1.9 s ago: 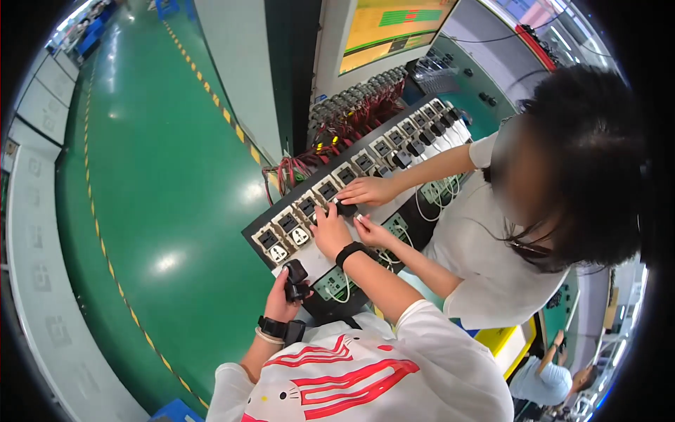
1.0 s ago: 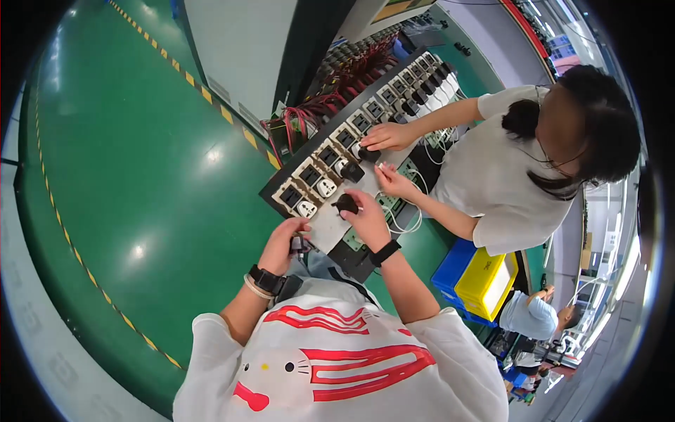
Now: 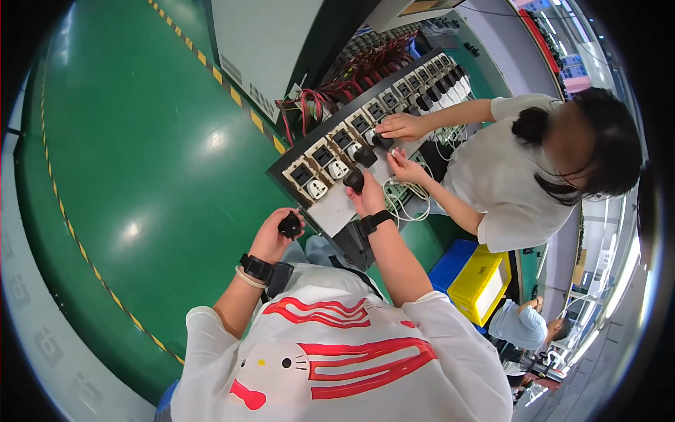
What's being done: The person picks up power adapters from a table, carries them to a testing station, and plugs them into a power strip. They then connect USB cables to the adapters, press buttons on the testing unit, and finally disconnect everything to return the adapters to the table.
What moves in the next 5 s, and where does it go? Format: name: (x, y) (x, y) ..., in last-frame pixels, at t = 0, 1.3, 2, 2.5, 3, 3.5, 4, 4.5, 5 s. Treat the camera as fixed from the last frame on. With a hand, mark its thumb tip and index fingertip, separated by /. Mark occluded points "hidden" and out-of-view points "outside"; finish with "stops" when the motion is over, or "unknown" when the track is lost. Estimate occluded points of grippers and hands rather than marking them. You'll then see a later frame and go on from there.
black power adapter: (289, 226) (304, 218) (326, 192) stops
white USB cable: hidden hidden hidden (423, 197) (426, 217) (351, 256) (349, 262) (369, 245) (366, 241)
left hand: (284, 211)/(295, 212) (294, 205)/(303, 198) (280, 207)/(289, 208) (310, 191)/(301, 177) (312, 190)/(306, 175) (313, 192)/(308, 180) (311, 192)/(306, 181) (313, 196)/(310, 183) (314, 197)/(311, 184)
right hand: (363, 168)/(354, 172) (310, 226)/(313, 202) (324, 204)/(340, 193) (367, 200)/(391, 181) (422, 186)/(412, 185) (332, 206)/(324, 215) (328, 207)/(321, 214) (324, 211)/(324, 219) (325, 213)/(325, 221)

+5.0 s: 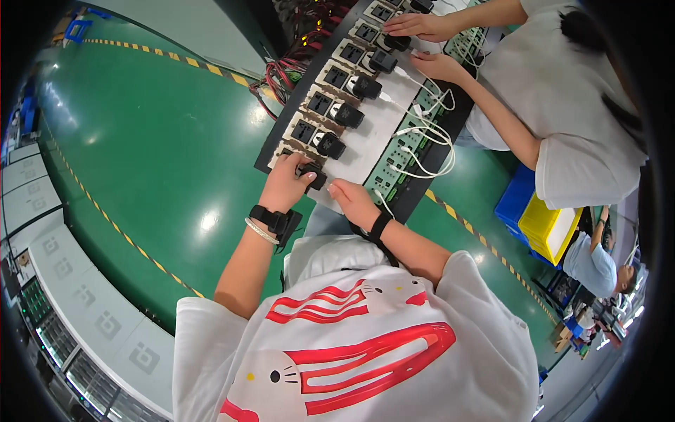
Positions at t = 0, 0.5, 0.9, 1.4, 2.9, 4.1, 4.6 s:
white USB cable: (386, 208) (359, 223) (338, 188) (383, 204) (377, 231) stops
white USB cable: (445, 169) (445, 169) (445, 169) (445, 169) (446, 177) (364, 167) (392, 174)
left hand: (312, 176)/(306, 162) (311, 177)/(305, 163) (310, 176)/(304, 163) (309, 176)/(304, 162) (307, 165)/(299, 148) (329, 139)/(319, 130) (330, 138)/(322, 129)
right hand: (330, 189)/(335, 195) (334, 186)/(329, 197) (331, 191)/(332, 184) (328, 192)/(331, 186) (446, 177)/(440, 172) (347, 155)/(344, 161) (344, 152)/(344, 158)

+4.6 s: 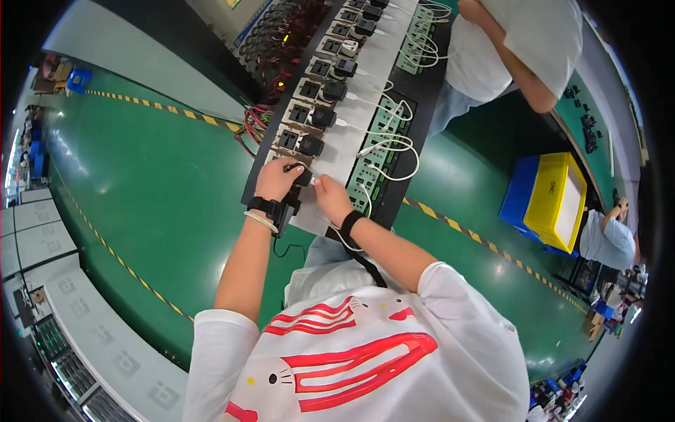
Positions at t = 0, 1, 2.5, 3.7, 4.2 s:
white USB cable: (361, 192) (347, 224) stops
white USB cable: (416, 164) (358, 174) (363, 169) (351, 200) (351, 200)
left hand: (300, 169)/(294, 163) (307, 145)/(298, 135) (303, 152)/(297, 141) (336, 184)/(324, 160) (447, 267)/(444, 268)
right hand: (315, 180)/(318, 186) (343, 145)/(339, 160) (318, 157)/(323, 162) (362, 201)/(380, 189) (396, 222)/(404, 220)

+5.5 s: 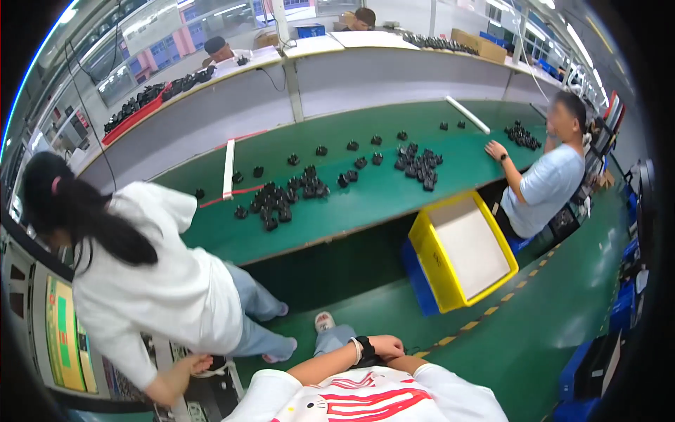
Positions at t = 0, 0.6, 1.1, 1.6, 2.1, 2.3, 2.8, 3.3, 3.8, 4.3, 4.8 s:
black power adapter: (294, 159) (294, 159) (238, 170) hidden hidden hidden hidden hidden hidden hidden hidden
black power adapter: (321, 151) (321, 151) (249, 168) (279, 154) hidden hidden hidden hidden hidden hidden hidden
black power adapter: (352, 146) (352, 146) (352, 146) (306, 136) (345, 147) hidden hidden hidden hidden hidden hidden
black power adapter: (377, 140) (377, 140) (291, 135) hidden hidden hidden hidden hidden hidden hidden hidden
black power adapter: (402, 136) (402, 136) (402, 136) (402, 136) (402, 136) (337, 123) (317, 116) (285, 106) (362, 413) outside outside
black power adapter: hidden (360, 133) (360, 133) (360, 133) (360, 133) (360, 133) (350, 141) (292, 117) (346, 415) outside outside
black power adapter: hidden (388, 131) (388, 131) (388, 131) (388, 131) (386, 136) (381, 143) (368, 152) (278, 316) (210, 386) (152, 366)
left hand: (401, 355)/(397, 357) (295, 200)/(296, 202) (257, 188)/(243, 177) (284, 173)/(276, 174) (337, 180)/(333, 178) (342, 159)/(334, 151) (355, 164)/(355, 154) (305, 146)/(296, 144) (347, 408)/(346, 408) (290, 416)/(290, 413) outside
right hand: (394, 357)/(390, 353) (350, 212)/(348, 215) (286, 171)/(292, 161) (308, 164)/(314, 162) (344, 175)/(345, 168) (382, 144)/(389, 138) (378, 153)/(382, 151) (366, 161)/(368, 154) (277, 318)/(272, 315) (207, 373)/(209, 379) (155, 367)/(152, 361)

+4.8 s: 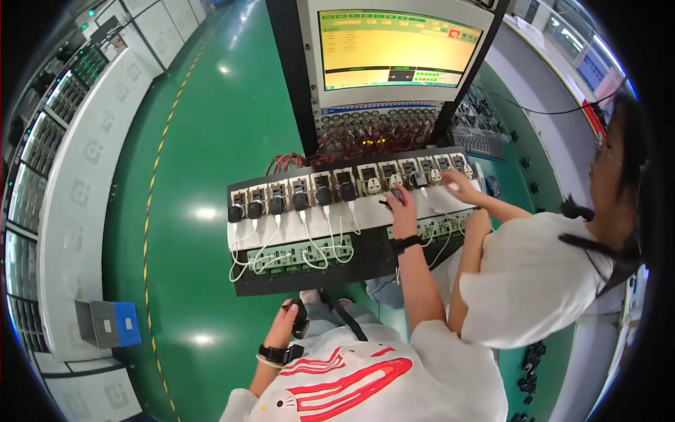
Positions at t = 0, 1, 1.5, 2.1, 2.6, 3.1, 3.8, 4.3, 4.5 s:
black power adapter: (301, 326) (271, 258) (283, 263) hidden hidden (308, 234) (430, 174) (421, 181) (421, 181)
black power adapter: (297, 310) (276, 247) (287, 251) (327, 224) (414, 183) (395, 184) stops
black power adapter: (397, 196) (378, 188) stops
left hand: (292, 305)/(296, 300) (278, 247)/(288, 252) (288, 253)/(296, 252) (331, 237)/(330, 214) (305, 257)/(305, 248) (308, 223)/(315, 222) (296, 232)/(300, 229) (319, 236)/(323, 234) (319, 238)/(323, 238)
right hand: (391, 195)/(393, 184) (374, 195)/(377, 178) (369, 194)/(374, 180) (340, 218)/(324, 221) (410, 189)/(418, 176) (393, 192)/(401, 176) (423, 182)/(435, 166) (418, 195)/(430, 177) (402, 261)/(406, 254)

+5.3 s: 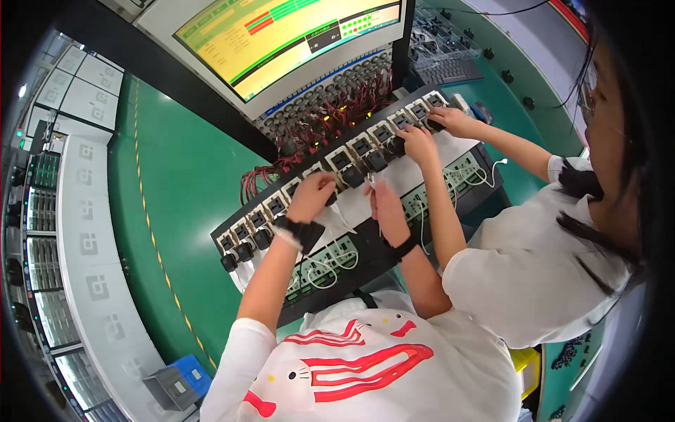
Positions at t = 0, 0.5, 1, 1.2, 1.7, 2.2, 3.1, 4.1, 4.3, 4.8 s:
white USB cable: (374, 190) (393, 226) (395, 229) (396, 229) (378, 242) stops
white USB cable: (423, 227) (423, 227) (423, 227) (423, 227) (408, 240) (411, 195) (375, 230) (385, 232) stops
white USB cable: (436, 229) (436, 229) (436, 229) (436, 229) (436, 229) (436, 229) (436, 229) (440, 184) (400, 210) (398, 211)
left hand: (334, 184)/(331, 178) (350, 179)/(345, 166) (347, 180)/(344, 167) (347, 178)/(344, 165) (362, 171)/(347, 162) (369, 161)/(362, 149) (370, 163)/(364, 152) (397, 155)/(387, 136) (394, 152)/(384, 136) (392, 152)/(383, 137)
right hand: (372, 192)/(365, 200) (364, 195)/(362, 199) (358, 192)/(358, 197) (358, 190)/(359, 192) (399, 277)/(390, 256) (391, 191)/(394, 188) (374, 174)/(371, 181) (418, 178)/(418, 178) (403, 172)/(399, 178) (402, 165)/(399, 172)

